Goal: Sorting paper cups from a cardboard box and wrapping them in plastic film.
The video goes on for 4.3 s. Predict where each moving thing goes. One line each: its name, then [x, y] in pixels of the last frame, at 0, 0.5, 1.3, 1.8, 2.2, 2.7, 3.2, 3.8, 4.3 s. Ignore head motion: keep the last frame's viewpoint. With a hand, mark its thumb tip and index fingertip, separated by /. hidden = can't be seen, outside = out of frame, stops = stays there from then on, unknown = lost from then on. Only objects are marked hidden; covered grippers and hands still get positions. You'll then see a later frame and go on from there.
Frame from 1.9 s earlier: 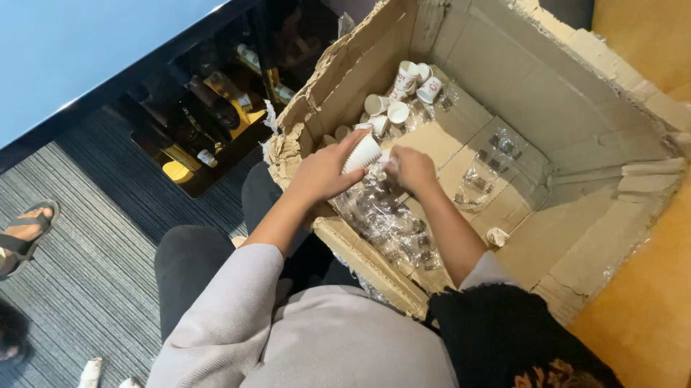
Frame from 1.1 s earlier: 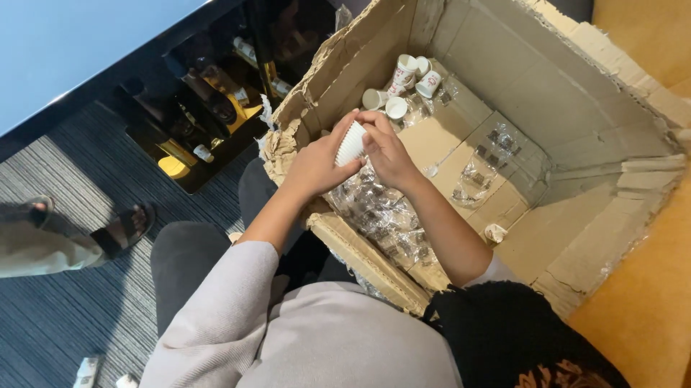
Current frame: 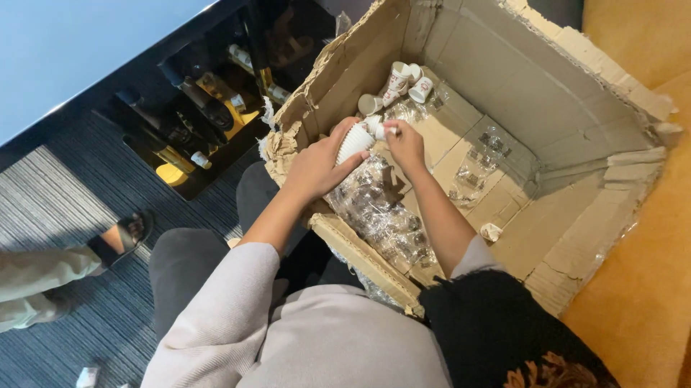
tall stack of white paper cups: [355, 143] [356, 139] [355, 141] [354, 141] [355, 146] [356, 141] [355, 139] [350, 142] [282, 157]
white paper cup with red print: [381, 130] [369, 116] hidden hidden hidden hidden hidden hidden hidden
white paper cup with red print: [368, 105] [368, 105] [368, 105] [368, 105] [368, 105] [368, 105] [390, 120] [327, 128] hidden
left hand: [366, 156]/[356, 117] [362, 154]/[353, 111] [362, 154]/[357, 115] [361, 153]/[353, 111] [364, 163]/[361, 114] [366, 156]/[355, 112] [366, 156]/[354, 112] [361, 157]/[348, 111] [271, 113]/[288, 86]
right hand: [386, 132]/[387, 126] [372, 115]/[364, 110] [379, 141]/[377, 128] [390, 110]/[377, 120] [372, 126]/[356, 134] [373, 120]/[368, 109] [392, 132]/[401, 132] [369, 127]/[358, 124] [283, 221]/[232, 94]

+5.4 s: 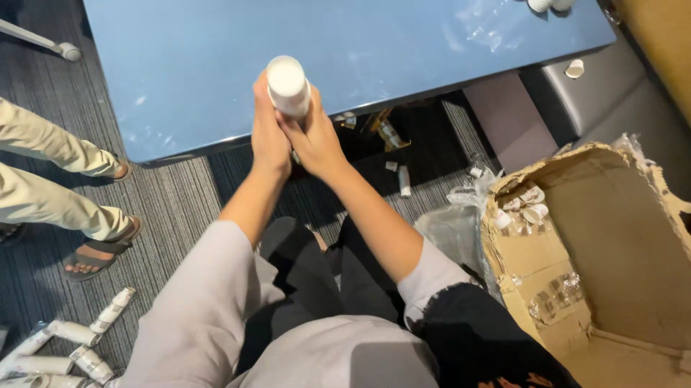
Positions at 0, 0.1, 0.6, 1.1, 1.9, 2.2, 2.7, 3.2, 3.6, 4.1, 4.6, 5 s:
tall stack of white paper cups: [289, 93] [264, 57] [222, 35] [222, 4] hidden hidden hidden hidden hidden hidden hidden hidden
short stack of white paper cups: hidden hidden hidden hidden hidden hidden hidden hidden hidden hidden [540, 293] [516, 280]
large torn cardboard box: [594, 275] [594, 275] [594, 275] [594, 275] [566, 293] [580, 283] [602, 299] [636, 323] [635, 322] [622, 327] stops
crumpled clear plastic film: hidden hidden hidden hidden [503, 277] [511, 288] [537, 314] [551, 328] outside stops
left hand: [254, 87]/[279, 67] [231, 52]/[252, 39] [198, 38]/[215, 26] [194, 56]/[178, 46] [512, 382]/[494, 333] [496, 383]/[480, 335] outside/[478, 336] outside/[488, 346] [509, 347]/[491, 333] [511, 313]/[513, 293] [531, 316]/[527, 289] [523, 303]/[512, 273]
right hand: [280, 113]/[299, 78] [256, 77]/[275, 46] [221, 67]/[240, 36] [295, 136]/[317, 99] [467, 287]/[480, 263] [469, 255]/[481, 227] [500, 244]/[501, 239] [468, 248]/[476, 229] [567, 269]/[580, 267] [544, 280]/[557, 259] [546, 307]/[566, 260] [505, 247]/[518, 237]

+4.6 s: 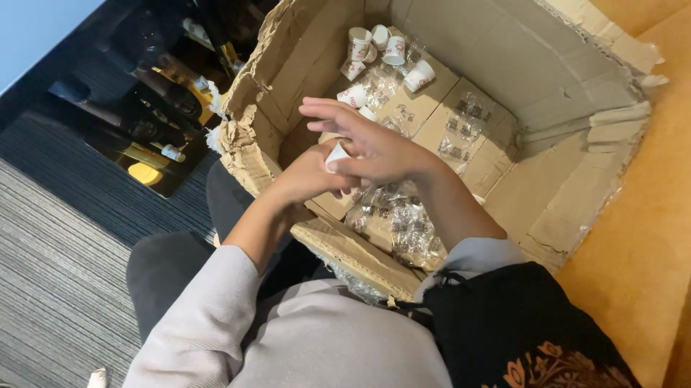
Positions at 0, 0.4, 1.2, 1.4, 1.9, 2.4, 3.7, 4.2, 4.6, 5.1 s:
short stack of white paper cups: [338, 157] [337, 159] [328, 152] [323, 146] [316, 149] [315, 152] [305, 151] stops
white paper cup with red print: hidden hidden [381, 115] [381, 85] hidden hidden hidden hidden hidden hidden
white paper cup with red print: [366, 114] [366, 114] [366, 114] [366, 114] [366, 114] [346, 139] hidden hidden hidden hidden
white paper cup with red print: hidden hidden hidden hidden hidden hidden hidden [357, 161] [381, 86] hidden
left hand: [357, 184]/[358, 160] [354, 176]/[334, 155] [345, 167]/[329, 135] [343, 158]/[323, 124] [339, 152]/[315, 127] [342, 158]/[318, 141] [328, 151]/[315, 125] [338, 156]/[313, 141] [335, 156]/[313, 131] [332, 148]/[311, 131]
right hand: [328, 168]/[305, 112] [371, 132]/[377, 115] [385, 115]/[389, 104] [392, 84]/[399, 69] [337, 108]/[332, 97] [362, 141]/[366, 141] [310, 152]/[318, 156] [362, 158]/[380, 159] [384, 86]/[388, 94] [338, 110]/[333, 116]

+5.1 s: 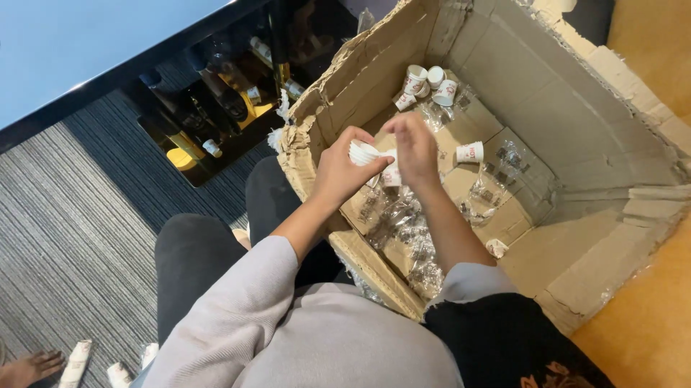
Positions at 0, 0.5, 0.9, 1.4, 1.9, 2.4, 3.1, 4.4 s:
short stack of white paper cups: [363, 154] [347, 146] [353, 148] [361, 147] [354, 158] [350, 155] [361, 167] [359, 174]
left hand: [387, 157]/[368, 138] [373, 138]/[358, 140] [378, 147]/[360, 140] [376, 160]/[371, 123] [376, 164]/[357, 146] [375, 158]/[356, 145] [382, 182]/[366, 157] [377, 194]/[365, 160]
right hand: [398, 123]/[390, 129] [451, 129]/[478, 113] [396, 182]/[397, 179] [356, 153]/[362, 156] [552, 102]/[606, 60] [588, 104]/[616, 93] [394, 155]/[405, 135] [404, 145]/[414, 125]

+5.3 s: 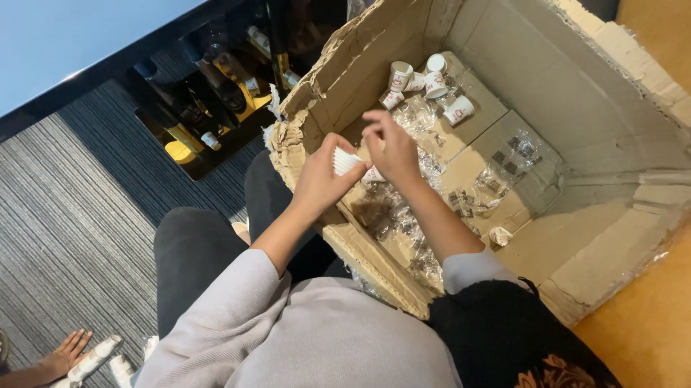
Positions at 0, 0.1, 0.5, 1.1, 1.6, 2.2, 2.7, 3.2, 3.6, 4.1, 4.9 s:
short stack of white paper cups: [345, 163] [348, 163] [344, 158] [348, 158] [349, 159] [352, 158] [345, 153] [355, 147] [367, 138] [371, 147] [376, 160]
white paper cup with red print: [374, 174] [377, 162] [390, 118] hidden hidden hidden hidden hidden hidden hidden hidden
white paper cup with red print: hidden hidden [376, 170] [376, 170] [379, 167] [368, 135] hidden hidden hidden hidden hidden
white paper cup with red print: hidden hidden hidden hidden hidden hidden hidden hidden [423, 97] [400, 130] [387, 145]
left hand: [370, 167]/[348, 150] [369, 168]/[350, 151] [370, 168]/[348, 124] [367, 167]/[353, 132] [373, 169]/[356, 137] [374, 170]/[354, 119] [369, 155]/[348, 133] [381, 150]/[360, 129] [395, 147]/[371, 115] [398, 161]/[378, 122] [393, 179]/[386, 118]
right hand: [368, 131]/[369, 116] [354, 181]/[351, 155] [397, 118]/[396, 119] [370, 130]/[369, 143] [380, 167]/[386, 170] [375, 123]/[381, 135] [351, 129]/[348, 128] [366, 147]/[366, 146] [439, 105]/[432, 100] [418, 140]/[419, 123] [393, 150]/[394, 140]

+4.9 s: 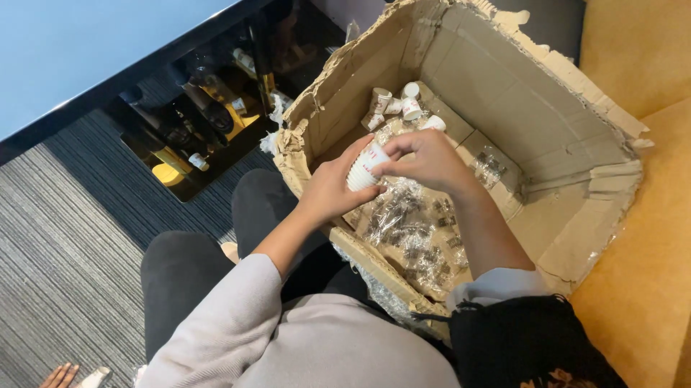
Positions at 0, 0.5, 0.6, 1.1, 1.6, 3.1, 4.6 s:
short stack of white paper cups: [363, 172] [358, 168] [358, 168] [359, 168] [360, 167] [372, 158] [373, 158]
white paper cup with red print: [434, 125] [434, 125] [434, 125] [434, 125] [439, 117] [425, 139] hidden
white paper cup with red print: [373, 158] [393, 134] [402, 130] hidden hidden hidden hidden
left hand: [380, 190]/[371, 133] [378, 178]/[363, 132] [379, 177]/[362, 129] [377, 177]/[364, 145] [382, 174]/[365, 148] [395, 167]/[376, 137] [393, 166]/[376, 133]
right hand: [379, 163]/[380, 154] [396, 130]/[398, 134] [412, 119]/[412, 126] [384, 132]/[377, 138] [434, 123]/[453, 100] [409, 153]/[419, 107] [391, 186]/[392, 186]

